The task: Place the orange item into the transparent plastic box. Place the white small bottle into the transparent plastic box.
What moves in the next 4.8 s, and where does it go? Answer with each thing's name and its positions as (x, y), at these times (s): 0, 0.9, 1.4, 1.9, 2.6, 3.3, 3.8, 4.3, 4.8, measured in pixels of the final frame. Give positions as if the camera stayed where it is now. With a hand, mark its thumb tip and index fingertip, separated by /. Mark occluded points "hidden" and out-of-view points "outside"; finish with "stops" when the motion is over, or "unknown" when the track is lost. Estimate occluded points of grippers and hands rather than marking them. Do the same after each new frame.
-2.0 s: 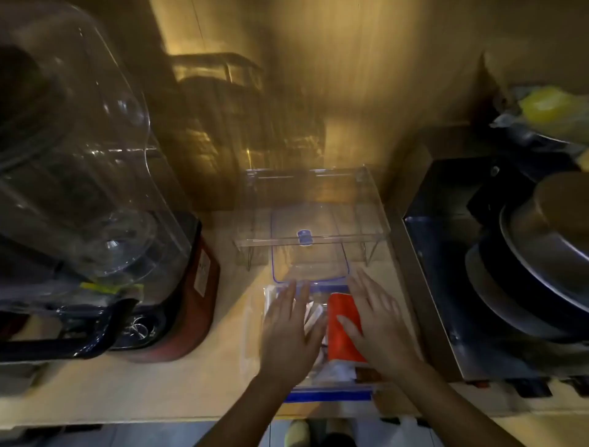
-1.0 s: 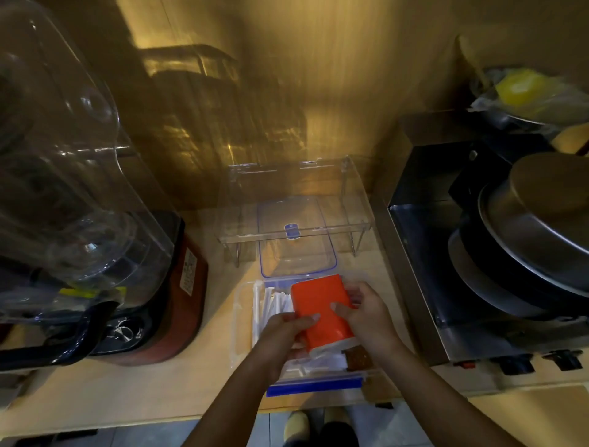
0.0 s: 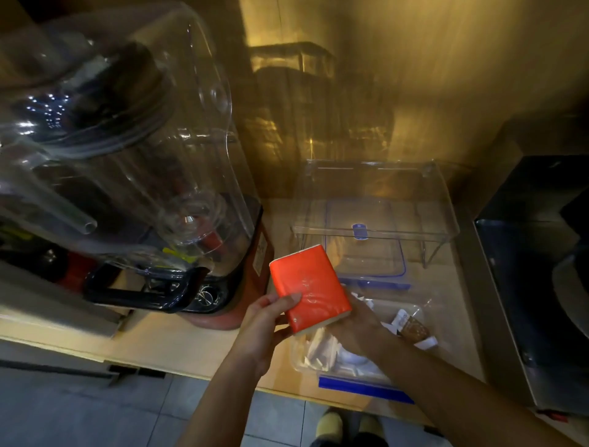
orange rectangular pack: (309, 289) (314, 302) (334, 313) (336, 298) (344, 298) (345, 301) (345, 305) (341, 322) (340, 311)
small white round bottle: (351, 355) (351, 355) (351, 355) (351, 355) (347, 343) (391, 309) (408, 311) stops
bunch of white paper-wrapped sticks: (324, 350) (345, 345) (373, 366) (373, 366) (373, 366) (373, 366) (355, 347) (351, 355) (349, 351)
left hand: (301, 298)/(298, 294) (305, 308)/(304, 307) (341, 322)/(340, 328) (330, 317)/(333, 317) (343, 308)/(345, 272) (346, 314)/(342, 283) (345, 322)/(339, 290) (345, 346)/(344, 319) (340, 333)/(344, 309)
right hand: (331, 295)/(320, 311) (364, 335)/(357, 321) (379, 332)/(376, 337) (353, 315)/(352, 307) (339, 352)/(343, 319) (382, 327)/(392, 297) (390, 362)/(391, 352) (370, 353)/(373, 358) (370, 356)/(369, 352)

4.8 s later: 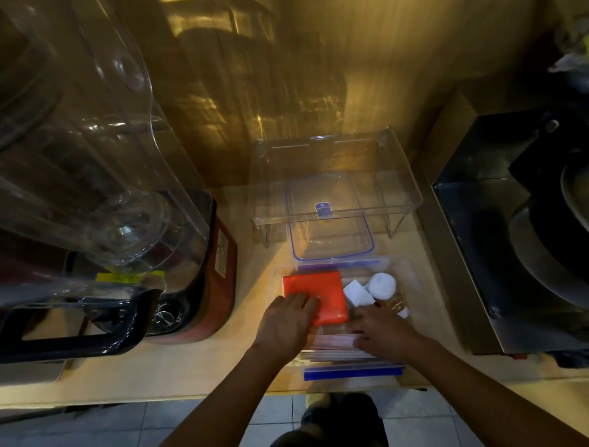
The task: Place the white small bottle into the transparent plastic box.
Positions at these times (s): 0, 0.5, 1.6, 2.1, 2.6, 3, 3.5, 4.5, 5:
bunch of white paper-wrapped sticks: (333, 344) (339, 348) (345, 345) (349, 344) (346, 345) (351, 344) (351, 344) (347, 342) (342, 341)
left hand: (320, 321)/(320, 295) (323, 336)/(332, 328) (314, 334)/(324, 324) (325, 337)/(330, 326) (325, 338)/(332, 330) (324, 336)/(334, 323) (325, 342)/(328, 322) (327, 320)/(329, 286) (314, 319)/(328, 285)
right hand: (352, 336)/(349, 331) (346, 335)/(346, 335) (379, 334)/(363, 309) (372, 320)/(365, 316) (370, 329)/(353, 321) (368, 316)/(373, 314) (379, 324)/(374, 332) (367, 340)/(362, 345) (373, 329)/(366, 337)

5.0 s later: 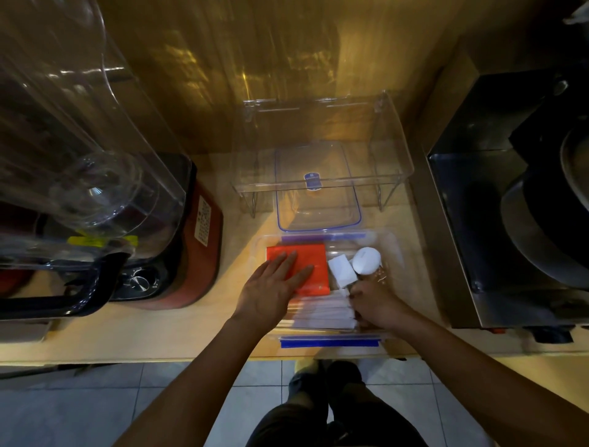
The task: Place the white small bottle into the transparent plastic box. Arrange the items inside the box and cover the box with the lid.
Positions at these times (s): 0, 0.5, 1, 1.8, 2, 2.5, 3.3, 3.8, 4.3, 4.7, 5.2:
small white rectangular box: (342, 271) (342, 271) (342, 271) (342, 271) (342, 271) (342, 271) (339, 268) (340, 263) (337, 257) stops
left hand: (297, 290)/(312, 257) (300, 296)/(311, 258) (305, 302)/(312, 259) (303, 301)/(312, 260) (303, 300)/(312, 260) (302, 300)/(312, 259) (303, 300)/(311, 260) (300, 297)/(310, 260) stops
right hand: (355, 301)/(348, 308) (353, 292)/(342, 293) (350, 307)/(333, 288) (339, 287)/(331, 286) (329, 309)/(328, 302) (340, 304)/(341, 309) (338, 284)/(344, 251) (347, 278)/(344, 250) (354, 264)/(350, 241) (349, 275)/(352, 242) (352, 277)/(354, 260)

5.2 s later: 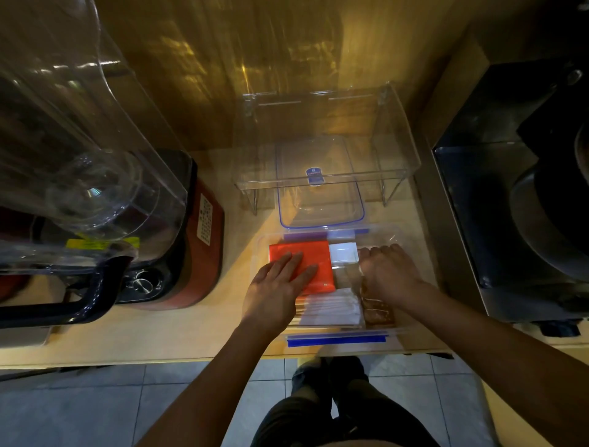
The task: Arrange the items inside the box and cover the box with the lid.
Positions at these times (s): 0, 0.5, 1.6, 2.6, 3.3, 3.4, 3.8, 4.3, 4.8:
right hand: (357, 274)/(359, 256) (349, 280)/(341, 258) (364, 289)/(354, 277) (341, 289)/(355, 272) (364, 282)/(357, 262) (368, 286)/(358, 268) (363, 298)/(358, 280) (373, 284)/(366, 272) (381, 299)/(367, 291)

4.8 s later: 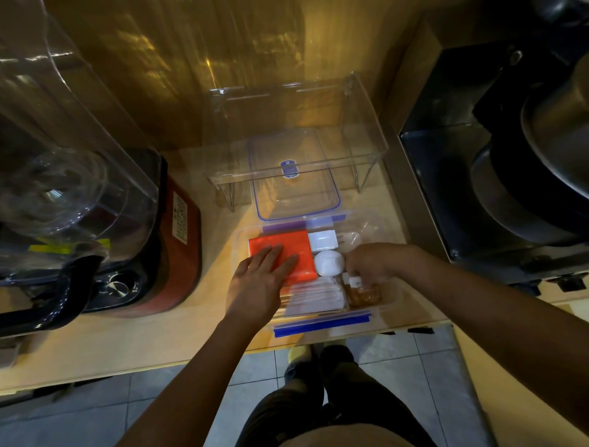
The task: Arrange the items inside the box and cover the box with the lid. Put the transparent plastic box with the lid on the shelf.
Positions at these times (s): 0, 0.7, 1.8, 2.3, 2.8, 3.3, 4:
left hand: (290, 288)/(294, 248) (290, 287)/(295, 248) (289, 285)/(295, 248) (286, 283)/(296, 247) (291, 289)/(295, 249) (271, 191)/(247, 182) (262, 195)/(258, 206)
right hand: (361, 282)/(348, 276) (362, 238)/(351, 221) (358, 274)/(342, 264) (353, 275)/(340, 270) (345, 271)/(334, 265) (327, 189)/(343, 183) (332, 181)/(340, 176)

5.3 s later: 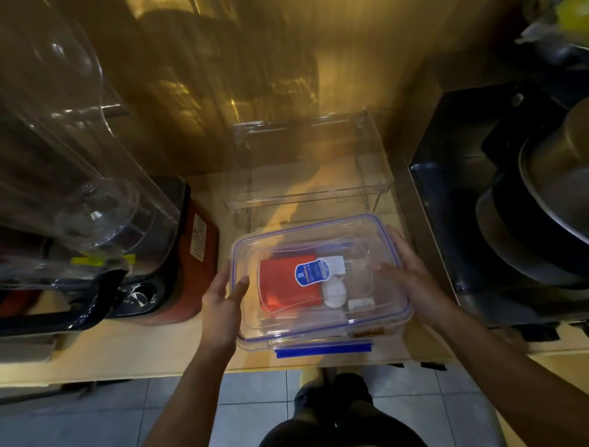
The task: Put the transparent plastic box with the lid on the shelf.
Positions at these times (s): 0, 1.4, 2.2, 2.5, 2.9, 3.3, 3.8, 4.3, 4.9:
transparent plastic box with blue latches: (320, 300) (320, 274) (319, 287) stops
left hand: (247, 277)/(234, 256) (259, 267)/(246, 250) (295, 265)/(280, 232) (295, 265)/(280, 232) (294, 263)/(280, 231) (301, 273)/(293, 252) (310, 357)/(337, 299) (326, 341)/(322, 312) (330, 335)/(326, 313)
right hand: (369, 267)/(377, 224) (369, 247)/(389, 225) (349, 249)/(361, 229) (322, 228)/(349, 243) (329, 244)/(329, 230) (324, 242)/(325, 225) stops

